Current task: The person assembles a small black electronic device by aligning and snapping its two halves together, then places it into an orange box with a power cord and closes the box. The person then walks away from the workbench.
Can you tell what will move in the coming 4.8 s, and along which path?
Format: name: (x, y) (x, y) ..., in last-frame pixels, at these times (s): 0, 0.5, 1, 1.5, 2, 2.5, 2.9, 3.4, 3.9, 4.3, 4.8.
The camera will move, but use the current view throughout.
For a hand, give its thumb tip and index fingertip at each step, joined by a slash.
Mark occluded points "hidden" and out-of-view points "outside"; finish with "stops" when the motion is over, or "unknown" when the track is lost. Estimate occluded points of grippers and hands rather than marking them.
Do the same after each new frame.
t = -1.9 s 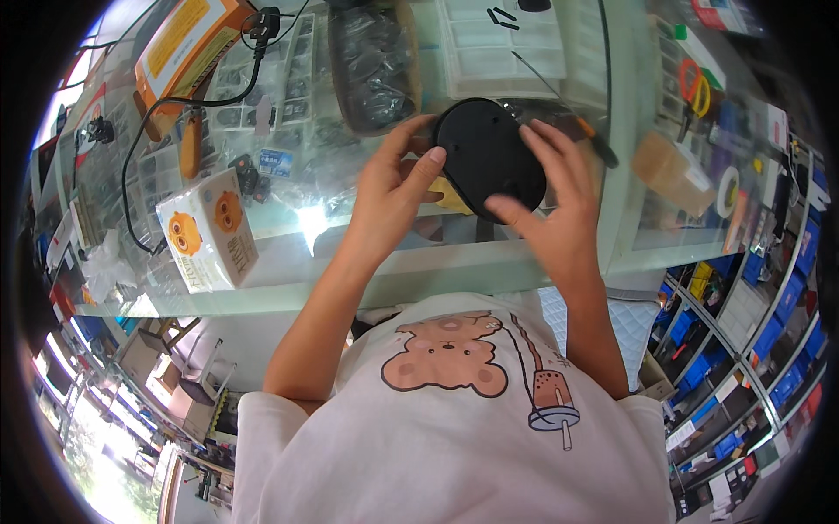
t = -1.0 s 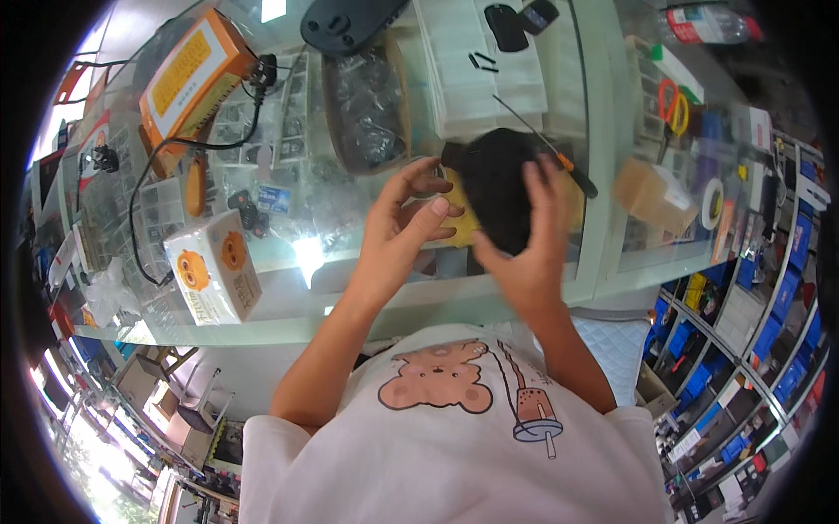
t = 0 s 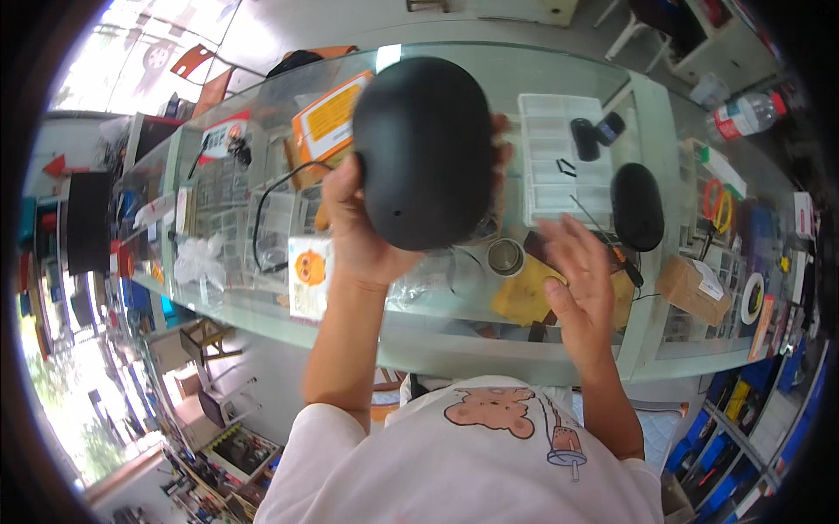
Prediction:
black oval device: (423, 153) (493, 277) (348, 262) (225, 301) (389, 244) (523, 245) (521, 257) (528, 258) (445, 202) (473, 246) (498, 236)
loose black power cord: (273, 186) (273, 186) (273, 186) (273, 186) (273, 186) (273, 186) (266, 182) (193, 188) (199, 175) (251, 192) (236, 210)
orange cardboard box: (330, 122) (330, 122) (330, 122) (330, 122) (330, 122) (330, 122) (330, 122) (330, 122) (330, 122) (330, 122) (370, 105)
left hand: (342, 149)/(465, 103) (476, 289)/(479, 255) (307, 284)/(327, 248) (196, 331)/(202, 301) (337, 266)/(365, 230) (304, 267)/(282, 233) (236, 258)/(235, 241) (148, 273)/(157, 244) (172, 246)/(181, 226) (231, 247)/(228, 239) (363, 151)/(352, 76)
right hand: (539, 283)/(570, 212) (509, 328)/(519, 289) (486, 368)/(482, 382) (406, 237)/(395, 212) (437, 277)/(441, 225) (558, 254)/(532, 241) (555, 267)/(537, 244) (562, 271)/(544, 246) (453, 210)/(468, 184) (490, 255)/(497, 233) (516, 246)/(521, 224)

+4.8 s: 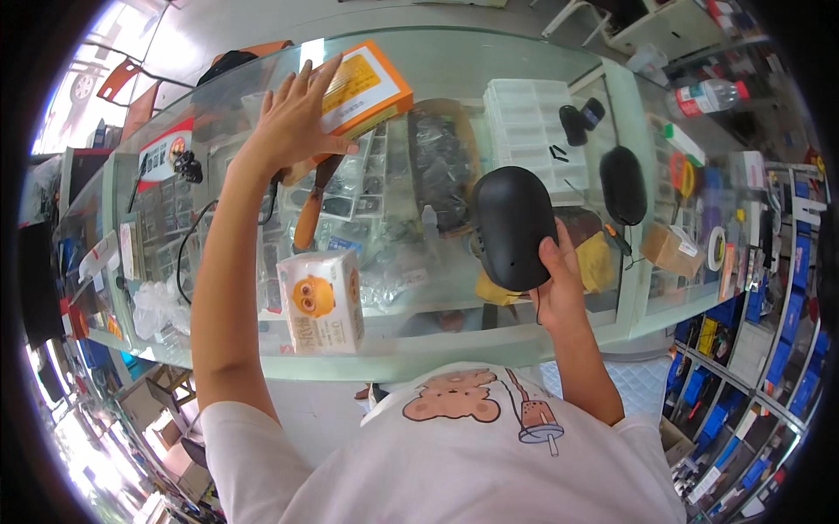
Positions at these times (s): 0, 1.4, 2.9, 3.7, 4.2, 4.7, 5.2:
black oval device: (514, 228) (560, 355) (525, 400) (547, 415) (503, 363) (499, 358) (504, 366)
orange cardboard box: (354, 94) (495, 306) (484, 341) (486, 324) (515, 338) (508, 329) (523, 325)
left hand: (343, 146)/(331, 61) (457, 347)/(394, 298) (431, 369)/(449, 318) (464, 384)/(447, 323) (472, 386)/(471, 330) (476, 376)/(474, 344) (506, 391)/(493, 341)
right hand: (543, 238)/(531, 214) (579, 388)/(580, 317) (561, 404)/(537, 390) (578, 422)/(566, 409) (558, 385)/(549, 375) (534, 352)/(546, 337) (504, 362)/(510, 356)

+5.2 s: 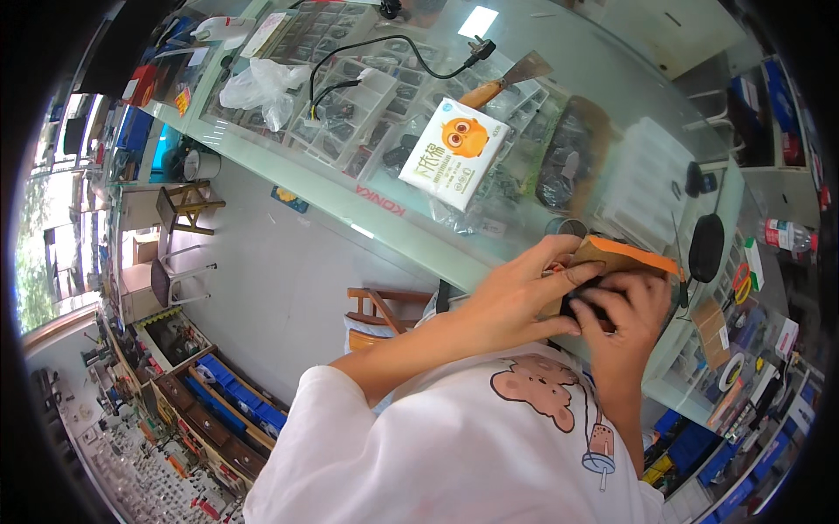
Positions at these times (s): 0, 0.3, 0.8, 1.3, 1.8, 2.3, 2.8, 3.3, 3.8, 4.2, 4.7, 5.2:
loose black power cord: (361, 45) (361, 45) (361, 45) outside (740, 66) (705, 28) (647, 65) (671, 85) (671, 85) (671, 85) (671, 85) (633, 107)
orange cardboard box: (613, 278) (602, 293) (596, 304) (586, 308) stops
bundled black power cord: (389, 8) (389, 8) (389, 8) (389, 8) (389, 8) outside outside (555, 71) (656, 184) (621, 213) (590, 147) (592, 133)
left hand: (570, 332)/(594, 268) (515, 259)/(520, 215) (351, 98)/(327, 63) (345, 16)/(347, 6) (647, 54)/(632, 33) (399, 3)/outside (428, 0)/outside (546, 125)/(550, 89) (615, 207)/(645, 195) (628, 236)/(631, 184) (602, 146)/(585, 111) (583, 104)/(586, 97)
right hand: (586, 300)/(596, 294) (619, 308)/(633, 288) (634, 330)/(669, 303) (711, 316)/(745, 271) (734, 85)/(704, 78) (708, 55)/(681, 46) (653, 84)/(644, 90) (682, 121)/(685, 109) (661, 190)/(652, 154) (620, 233)/(623, 193) (647, 120)/(636, 112) (640, 94)/(633, 85)

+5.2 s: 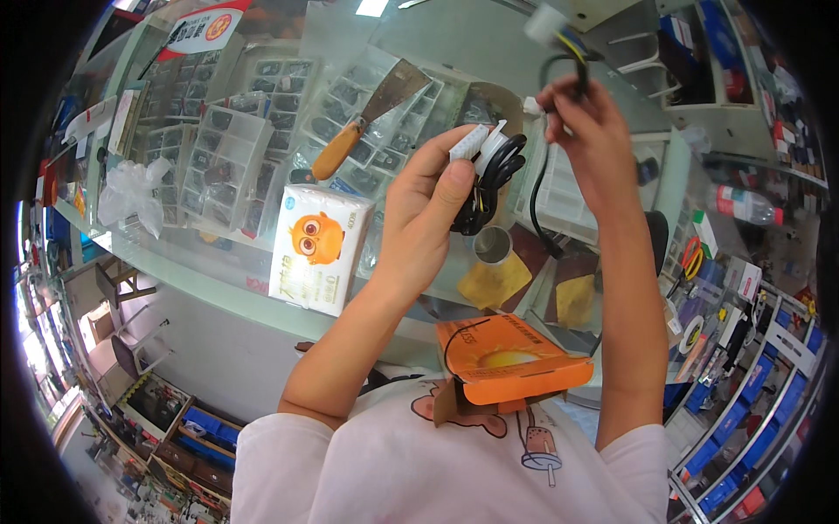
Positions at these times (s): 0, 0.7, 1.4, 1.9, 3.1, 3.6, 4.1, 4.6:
black oval device: hidden hidden hidden hidden (497, 393) (495, 395) (488, 388) (479, 377)
loose black power cord: (551, 105) (606, 107) (571, 125) (556, 125) stops
orange cardboard box: (506, 364) (506, 364) (506, 364) (506, 364) (506, 352) (511, 354) (508, 343) (503, 333)
bundled black power cord: (486, 179) (491, 203) (451, 194) (488, 208) (547, 392) (554, 409) (523, 388) (515, 371)
left hand: (465, 161)/(476, 129) (481, 192)/(481, 151) (413, 172)/(448, 153) (435, 160)/(490, 151) (446, 387)/(501, 360) (444, 381)/(500, 346) (448, 384)/(500, 343) (437, 377)/(486, 332)
right hand: (559, 97)/(548, 83) (642, 196)/(635, 168) (596, 48)/(566, 30) (527, 247)/(524, 170) (551, 397)/(571, 376) (551, 409)/(575, 385) (508, 407)/(545, 386) (548, 405)/(569, 372)

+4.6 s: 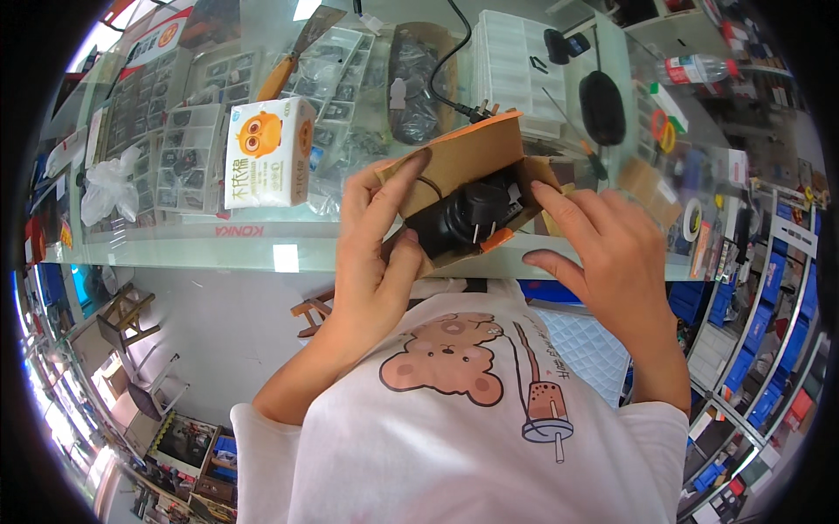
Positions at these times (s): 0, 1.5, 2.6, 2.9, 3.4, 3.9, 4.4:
black oval device: (440, 227) (459, 230) (489, 203) (491, 193) hidden hidden hidden
orange cardboard box: (465, 196) (466, 209) (450, 177) (450, 175) (450, 189) stops
bundled black power cord: (480, 210) (503, 211) (504, 212) (507, 205) (501, 212) hidden hidden
left hand: (396, 242)/(425, 159) (383, 226)/(372, 210) (460, 242)/(455, 240) (478, 246)/(482, 222) (467, 242)/(491, 210) (476, 248)/(512, 212) (476, 245)/(506, 217)
right hand: (542, 262)/(544, 197) (527, 205)/(538, 174) (511, 211)/(529, 178) (503, 225)/(527, 184) (511, 214)/(525, 187) (534, 206)/(537, 194) (529, 214)/(542, 201)

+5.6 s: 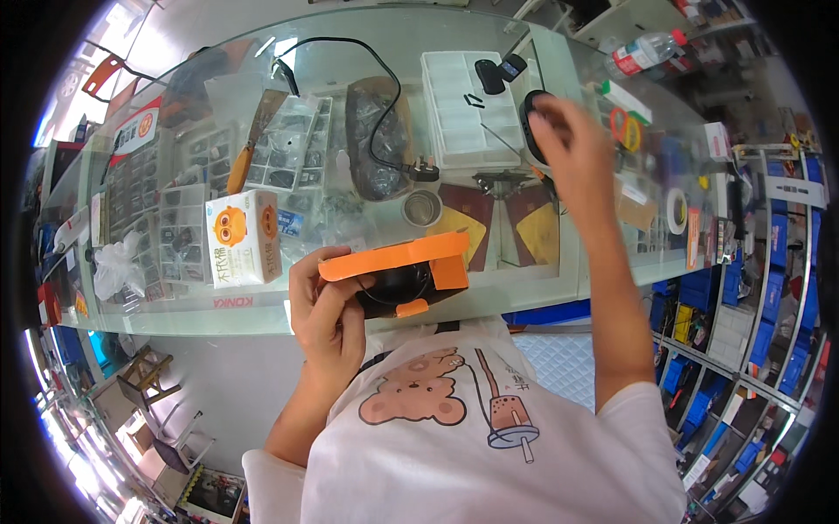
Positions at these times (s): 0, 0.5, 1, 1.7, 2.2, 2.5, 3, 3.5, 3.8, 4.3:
black oval device: (391, 288) (394, 269) (356, 264) (364, 272) (376, 280) (383, 284) (380, 275) (360, 284) (374, 280) (399, 271)
orange cardboard box: (400, 275) (409, 252) (386, 231) (394, 242) (391, 264) (395, 266) (395, 256) (399, 250) (403, 253) (395, 255)
bundled black power cord: (414, 280) (421, 260) hidden hidden hidden hidden (418, 255) hidden hidden hidden
small black remote control: (489, 76) (488, 62) (392, 251) (375, 262) hidden hidden hidden hidden hidden hidden
small black remote with blue buttons: (511, 67) (511, 67) (511, 67) (511, 67) (511, 67) (511, 67) (510, 57) (358, 272) (374, 283) (366, 277)
left hand: (342, 296)/(361, 281) (373, 268)/(349, 262) (353, 283)/(336, 225) (348, 277)/(342, 238) (352, 293)/(345, 270) (358, 290)/(355, 263) (381, 315)/(346, 246) (382, 312)/(351, 241) (356, 290)/(361, 257) (365, 277)/(326, 235)
right hand: (532, 120)/(539, 107) (485, 76)/(498, 55) (404, 291)/(382, 266) (406, 276)/(402, 261) (414, 301)/(405, 284) (538, 67)/(543, 54) (504, 71)/(501, 52) (417, 312)/(386, 257) (418, 313)/(391, 276) (442, 269)/(445, 219)

